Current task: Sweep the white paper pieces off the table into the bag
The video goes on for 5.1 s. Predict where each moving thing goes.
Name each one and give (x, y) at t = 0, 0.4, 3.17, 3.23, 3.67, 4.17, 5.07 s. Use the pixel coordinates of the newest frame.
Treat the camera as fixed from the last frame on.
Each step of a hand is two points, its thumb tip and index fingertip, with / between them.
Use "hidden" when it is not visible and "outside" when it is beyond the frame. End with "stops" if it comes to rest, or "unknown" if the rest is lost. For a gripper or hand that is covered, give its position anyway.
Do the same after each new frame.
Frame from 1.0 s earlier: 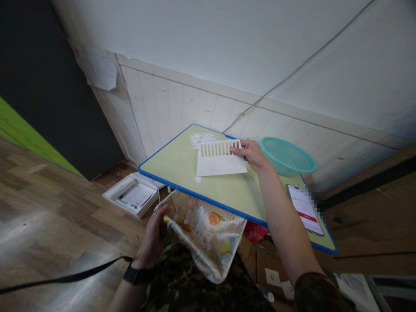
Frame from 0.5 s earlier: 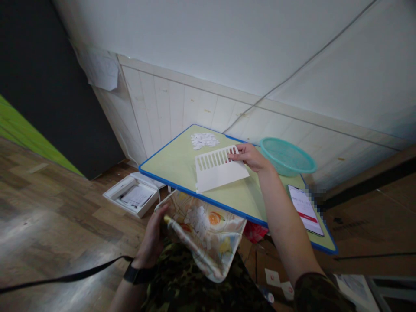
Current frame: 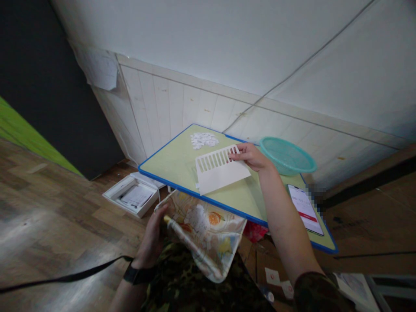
white slotted plastic scraper: (221, 170) (223, 168) (221, 146) (223, 145) (219, 147) (214, 146) (212, 146)
right hand: (229, 159)/(228, 158) (231, 158)/(230, 157) (227, 146)/(232, 146) (228, 145)/(233, 146) (227, 148)/(230, 150) (223, 149)/(227, 150) (220, 149)/(225, 149)

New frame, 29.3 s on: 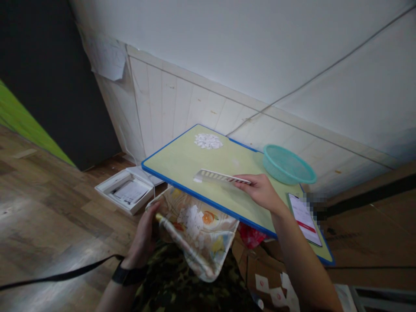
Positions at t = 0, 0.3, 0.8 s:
white slotted plastic scraper: (223, 178) (227, 178) (233, 195)
right hand: (234, 183)/(228, 180) (238, 185)/(232, 181) (246, 201)/(237, 198)

